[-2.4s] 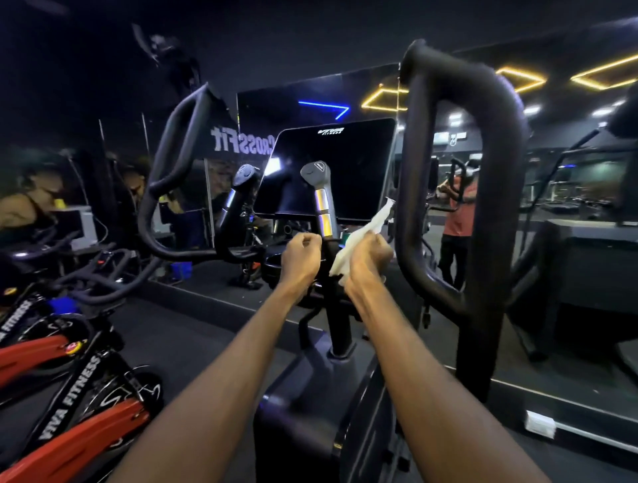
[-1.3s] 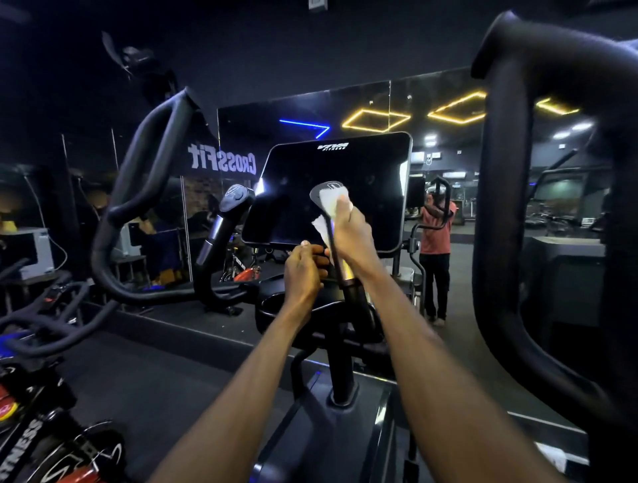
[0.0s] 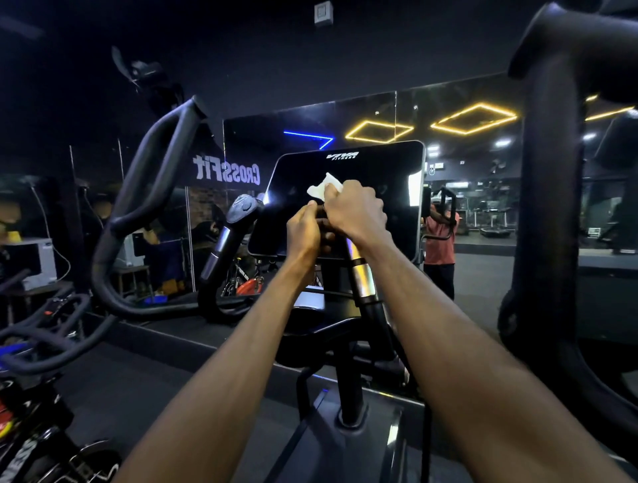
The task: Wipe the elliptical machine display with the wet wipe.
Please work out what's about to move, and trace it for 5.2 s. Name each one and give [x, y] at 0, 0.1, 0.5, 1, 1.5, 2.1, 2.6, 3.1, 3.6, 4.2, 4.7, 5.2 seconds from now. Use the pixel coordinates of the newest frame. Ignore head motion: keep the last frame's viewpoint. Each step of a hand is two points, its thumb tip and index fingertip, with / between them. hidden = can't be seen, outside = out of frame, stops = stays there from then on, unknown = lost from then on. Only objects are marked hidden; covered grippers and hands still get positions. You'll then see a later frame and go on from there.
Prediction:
white wet wipe: [326, 188] [324, 190] [344, 211] [325, 209] [345, 200] [333, 221] [354, 200] [370, 214] [358, 273] [331, 192] [324, 190] [365, 205]
left hand: [315, 204]/[333, 217] [312, 203]/[334, 216] [300, 203]/[321, 215] [292, 202]/[311, 210] [326, 190]/[329, 188] [313, 201]/[318, 190] [327, 189]/[350, 201] [325, 211]/[367, 217] [358, 286]/[346, 263] [361, 218]/[345, 194] [340, 205]/[334, 186] [328, 208]/[365, 208]
right hand: [334, 186]/[342, 197] [333, 186]/[340, 196] [319, 211]/[323, 210] [329, 186]/[323, 204] [336, 228]/[320, 210] [340, 207]/[346, 198] [370, 221]/[371, 227] [404, 225]/[393, 235] [398, 256]/[392, 262] [389, 259]/[385, 259] [383, 256]/[374, 257] [385, 259]/[373, 260]

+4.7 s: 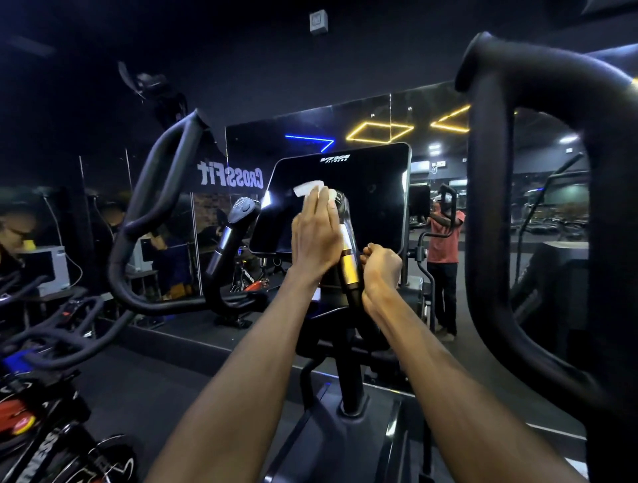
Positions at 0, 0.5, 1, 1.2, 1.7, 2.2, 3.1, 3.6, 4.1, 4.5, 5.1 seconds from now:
white wet wipe: [313, 190] [351, 202] [320, 192] [331, 191] [322, 228] [367, 303] [377, 313] [367, 343] [362, 331] [362, 311] [356, 294]
left hand: [327, 203]/[323, 187] [318, 207]/[351, 205] [330, 214]/[333, 200] [339, 220]/[341, 204] [339, 242]/[330, 222] [347, 302]/[367, 297] [334, 286]/[340, 286] [339, 273]/[345, 277] [341, 275]/[346, 283] [355, 296]/[346, 304] [333, 287]/[338, 290]
right hand: [368, 249]/[360, 249] [370, 251]/[359, 252] [368, 251]/[359, 250] [367, 251]/[358, 250] [377, 272]/[373, 267] [383, 287]/[377, 282] [377, 330]/[363, 322] [380, 346]/[371, 344] [366, 321]/[364, 328] [357, 301]/[360, 309] [378, 310]/[380, 290]

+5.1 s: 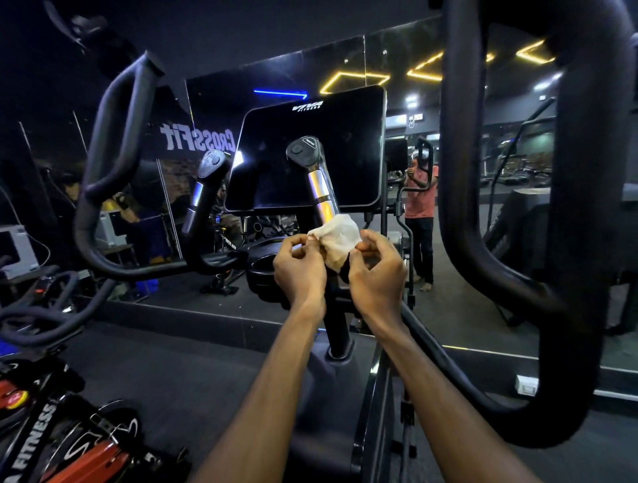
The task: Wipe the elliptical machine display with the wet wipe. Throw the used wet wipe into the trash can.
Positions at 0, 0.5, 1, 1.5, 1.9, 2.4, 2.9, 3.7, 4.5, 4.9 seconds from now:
white wet wipe: [336, 239] [346, 255] [305, 221] [329, 253] [325, 259] [315, 324] outside hidden hidden hidden
left hand: [313, 234]/[318, 236] [335, 256]/[345, 248] [304, 224]/[320, 225] [325, 252]/[347, 262] [329, 273]/[331, 271] [317, 345]/[303, 317] outside unknown
right hand: [358, 252]/[359, 233] [364, 265]/[359, 255] [372, 268]/[367, 258] [362, 263]/[355, 258] [354, 268]/[349, 266] [330, 329]/[329, 330] outside unknown

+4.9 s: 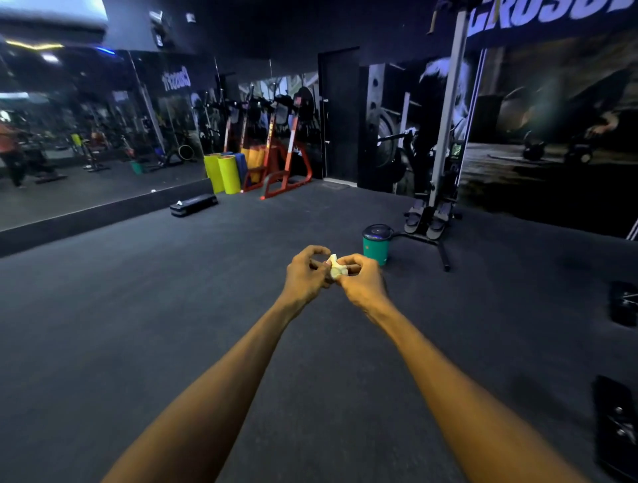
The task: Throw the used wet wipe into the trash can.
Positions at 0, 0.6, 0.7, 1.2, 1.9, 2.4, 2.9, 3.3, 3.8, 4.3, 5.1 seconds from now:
white wet wipe: [337, 267] [339, 201] [340, 198] [348, 177] [367, 168] [369, 165] [372, 167] [376, 169] [378, 176] [376, 182] [369, 200]
left hand: [328, 262]/[329, 258] [333, 198]/[336, 198] [334, 194]/[336, 194] [345, 176]/[346, 176] [365, 166]/[366, 167] [367, 164]/[368, 165] [371, 166]/[372, 167] [375, 169]/[376, 170] [377, 175]/[378, 176] [376, 182]/[375, 181] [366, 200]/[367, 201]
right hand: [335, 277]/[334, 266] [340, 203]/[344, 197] [340, 198]/[343, 194] [350, 180]/[350, 177] [368, 169]/[368, 165] [369, 166]/[369, 164] [370, 166]/[373, 165] [374, 168]/[376, 167] [377, 176]/[379, 175] [376, 183]/[377, 180] [369, 202]/[370, 198]

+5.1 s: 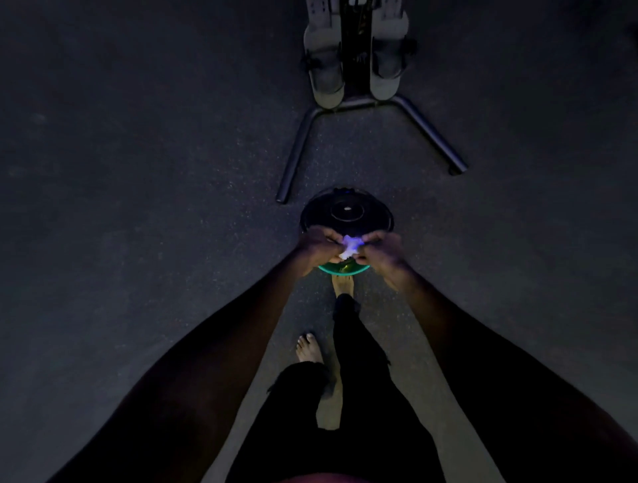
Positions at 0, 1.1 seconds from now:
left hand: [341, 253]/[342, 247] [333, 265]/[338, 257]
right hand: [361, 255]/[361, 247] [363, 264]/[360, 263]

